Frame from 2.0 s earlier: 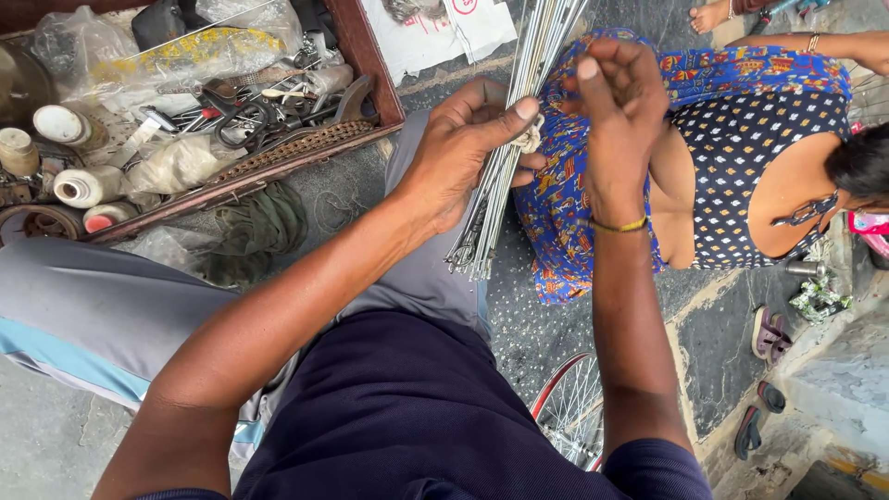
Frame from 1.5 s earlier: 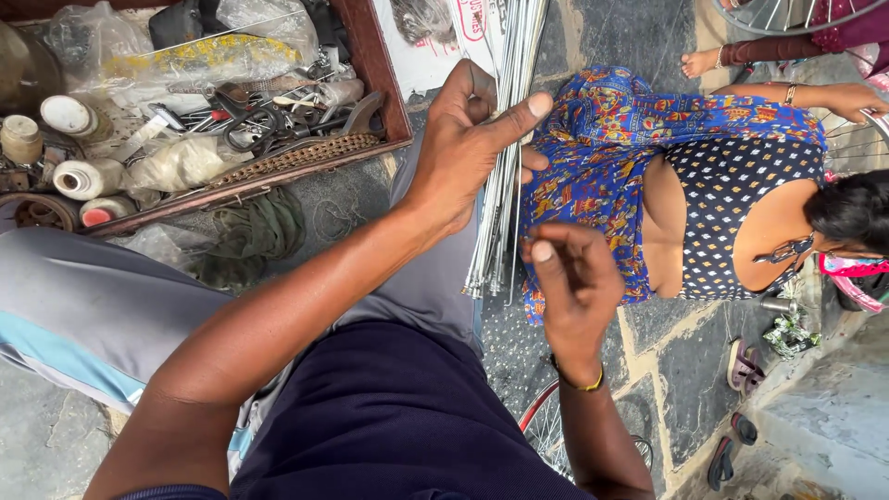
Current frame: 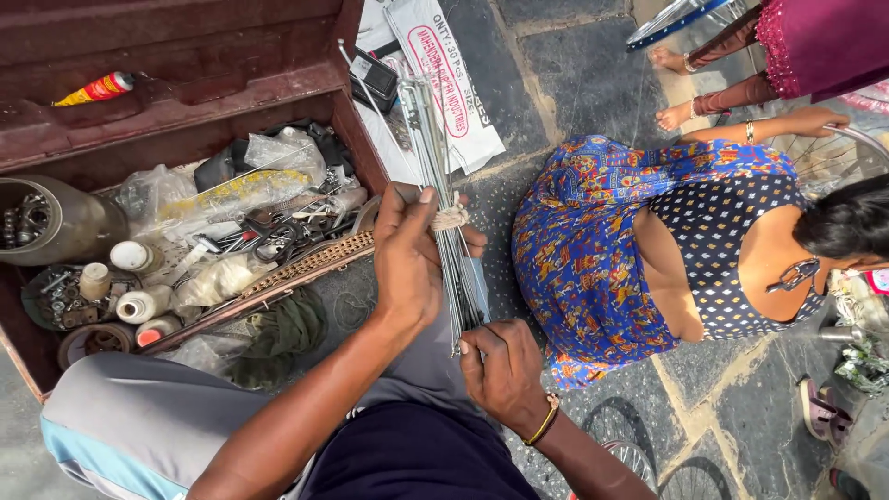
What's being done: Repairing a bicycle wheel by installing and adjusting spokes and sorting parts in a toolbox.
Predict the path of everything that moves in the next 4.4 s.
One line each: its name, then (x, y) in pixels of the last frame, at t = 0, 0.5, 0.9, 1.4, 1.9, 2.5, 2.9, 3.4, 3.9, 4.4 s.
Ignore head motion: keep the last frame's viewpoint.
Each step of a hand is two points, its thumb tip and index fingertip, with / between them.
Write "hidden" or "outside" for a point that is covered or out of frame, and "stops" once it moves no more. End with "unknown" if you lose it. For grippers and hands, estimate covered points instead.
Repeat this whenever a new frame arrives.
tied bundle of metal spokes: (447, 218) (425, 202) (397, 191) (342, 162) (306, 170) (189, 276) (77, 308) (78, 303) (62, 357) (83, 347)
clear plastic bag with yellow stripe: (233, 199) (233, 199) (233, 199) (233, 199) (233, 199) (233, 199) (233, 199) (192, 199) (284, 149) (287, 152)
crumpled cream plastic bag: (219, 281) (219, 281) (219, 281) (219, 281) (219, 281) (219, 281) (219, 281) (219, 281) (219, 281) (200, 282)
left hand: (432, 192)/(432, 203) (397, 179)/(408, 187) (362, 168)/(381, 166) (289, 144)/(317, 134) (243, 161)/(280, 148) (90, 275)/(157, 248) (4, 281)/(60, 280) (39, 268)/(62, 271) (27, 335)/(44, 339) (52, 324)/(70, 331)
right hand: (465, 338)/(471, 332) (462, 342)/(465, 331) (464, 335)/(474, 334) (488, 342)/(502, 343) (479, 333)/(490, 331) (361, 348)/(368, 338) (322, 163)/(318, 151) (217, 197)/(214, 182) (294, 162)/(290, 135) (244, 269)/(222, 257)

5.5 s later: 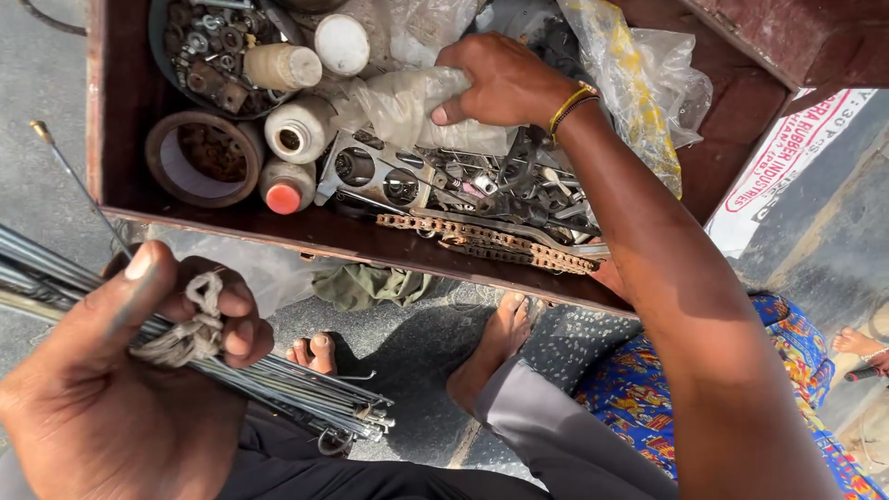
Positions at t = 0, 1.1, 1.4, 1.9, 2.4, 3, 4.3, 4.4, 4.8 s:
tied bundle of metal spokes: (187, 337) (147, 300) (138, 284) (164, 264) (184, 256) (158, 275) (103, 316) (100, 324) (67, 324)
crumpled cream plastic bag: (417, 108) (417, 108) (417, 108) (417, 108) (417, 108) (417, 108) (381, 100) (402, 78) (498, 23)
single dark metal spoke: hidden hidden (756, 126) (736, 135) (731, 133) hidden hidden hidden hidden
left hand: (146, 255)/(184, 264) (167, 200)/(208, 220) (180, 184)/(208, 205) (178, 159)/(198, 192) (199, 154)/(227, 178) (193, 166)/(226, 173) (146, 192)/(187, 210) (144, 193)/(188, 208) (130, 192)/(171, 212)
right hand: (440, 125)/(442, 86) (432, 178)/(435, 167) (809, 123)/(793, 124) (806, 130)/(815, 103) (780, 132)/(791, 110) (448, 189)/(454, 185) (426, 125)/(411, 45) (445, 101)/(428, 28) (529, 29)/outside

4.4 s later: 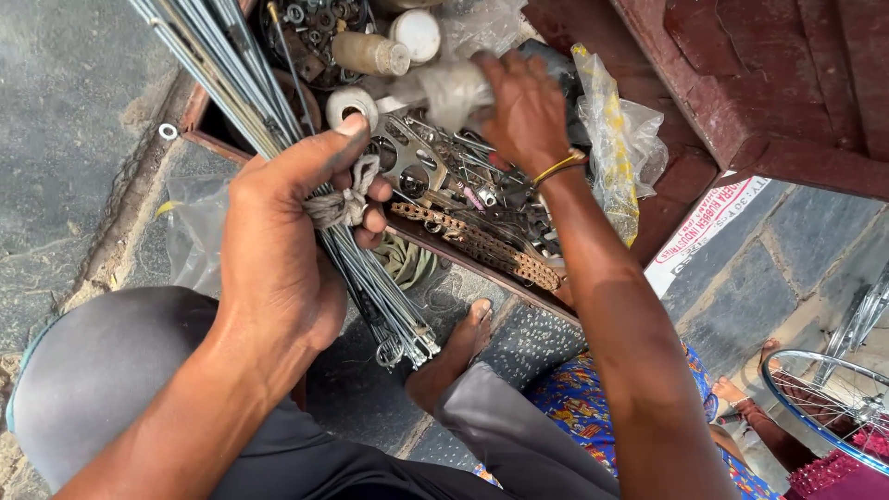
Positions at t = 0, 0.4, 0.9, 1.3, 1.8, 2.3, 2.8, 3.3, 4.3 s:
tied bundle of metal spokes: (331, 208) (314, 201) (335, 199) (331, 202) (326, 161) (351, 149) (673, 102) (588, 251) outside
crumpled cream plastic bag: (451, 90) (537, 67) (546, 78) stops
single silver spoke: hidden hidden hidden hidden (614, 114) (629, 180) (802, 214) (811, 399) outside
left hand: (345, 122)/(361, 143) (335, 119)/(349, 143) (344, 125)/(361, 142) (340, 125)/(356, 146) (336, 70)/(343, 105) (358, 64)/(358, 97) (625, 143)/(580, 133) (590, 261)/(588, 229) outside
right hand: (482, 118)/(484, 56) (560, 78)/(574, 48) (427, 161)/(425, 132) (422, 139)/(424, 122) (628, 123)/(649, 111) (763, 180)/(771, 175) outside outside outside

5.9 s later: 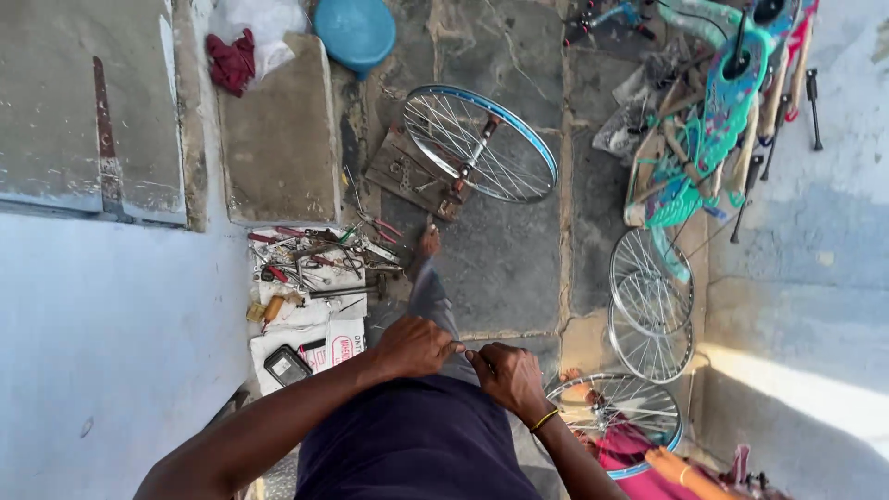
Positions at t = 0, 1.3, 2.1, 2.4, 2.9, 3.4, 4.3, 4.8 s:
single silver spoke: (460, 349) hidden hidden (419, 189) (394, 168) (405, 184) (402, 181) (395, 211)
left hand: (461, 351)/(438, 354) (329, 86)/(324, 63) (345, 38)/(348, 25) (355, 57)/(356, 47) (421, 147)/(425, 159) (435, 173)/(441, 175) (435, 169)/(441, 170) (418, 183)/(422, 186)

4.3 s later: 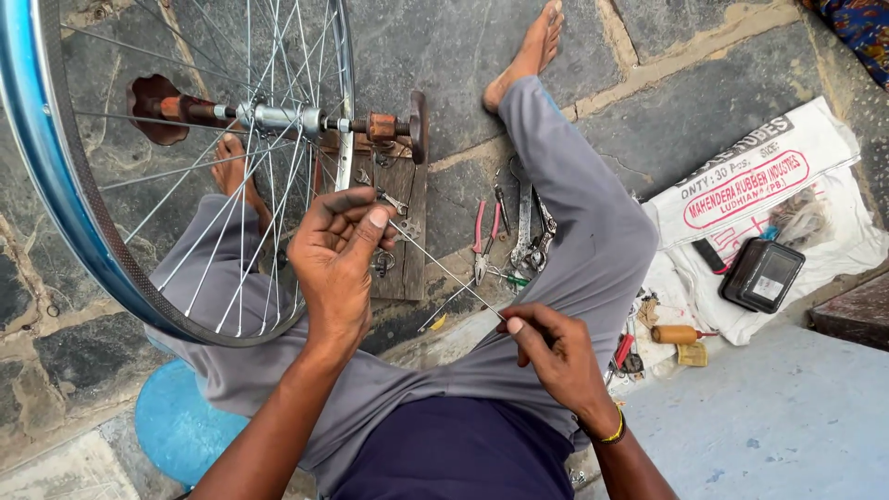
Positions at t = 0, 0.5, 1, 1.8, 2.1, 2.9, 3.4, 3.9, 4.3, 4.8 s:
single silver spoke: (444, 269) (500, 245) (515, 238) (611, 263) (500, 268) (304, 276) (300, 277) (297, 270) (289, 280) (291, 278)
blue-rimmed bicycle wheel: (275, 118) (275, 118) (275, 118) (275, 118) (275, 118) (279, 113) (280, 113) (279, 110) (271, 139) (274, 125)
left hand: (380, 211)/(371, 193) (420, 228)/(420, 215) (456, 228)/(453, 226) (453, 267)/(470, 283) (248, 350)/(208, 336) (276, 344)/(258, 326) stops
right hand: (508, 324)/(509, 322) (529, 318)/(535, 317) (549, 302)/(548, 301) (553, 256)/(555, 239) (438, 271)/(433, 245) (303, 221)/(303, 212) stops

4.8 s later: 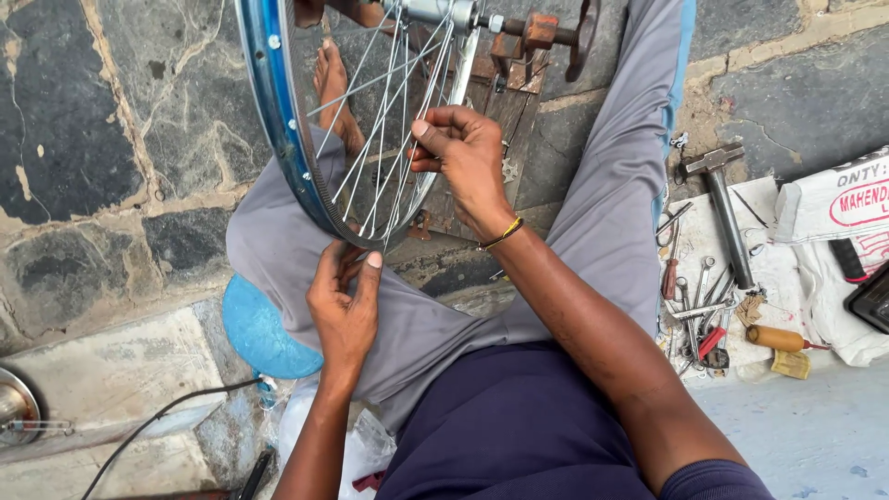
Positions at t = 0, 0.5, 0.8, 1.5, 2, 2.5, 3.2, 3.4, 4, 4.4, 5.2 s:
single silver spoke: (400, 187) (412, 190) (404, 194) (403, 191) (402, 191) (404, 190) (397, 194) (397, 192) (398, 194) (396, 197) (422, 179)
blue-rimmed bicycle wheel: (403, 21) (412, 14) (412, 14) (410, 10) (409, 11) (409, 13) (391, 48) (391, 46) (390, 50) (390, 52) (403, 37)
left hand: (376, 256)/(360, 233) (373, 254)/(360, 236) (373, 254)/(360, 235) (372, 255)/(359, 235) (371, 256)/(358, 237) (372, 255)/(360, 236) (359, 261)/(339, 236) (381, 260)/(342, 228) (378, 267)/(352, 228) (362, 284)/(329, 232) (358, 269)/(347, 255)
right hand: (419, 124)/(418, 121) (431, 129)/(429, 125) (425, 136)/(424, 128) (421, 132)/(423, 127) (421, 129)/(423, 125) (421, 128)/(423, 124) (419, 122)/(421, 119) (417, 122)/(420, 118) (417, 122)/(420, 118) (418, 122)/(421, 117) (451, 110)/(454, 107)

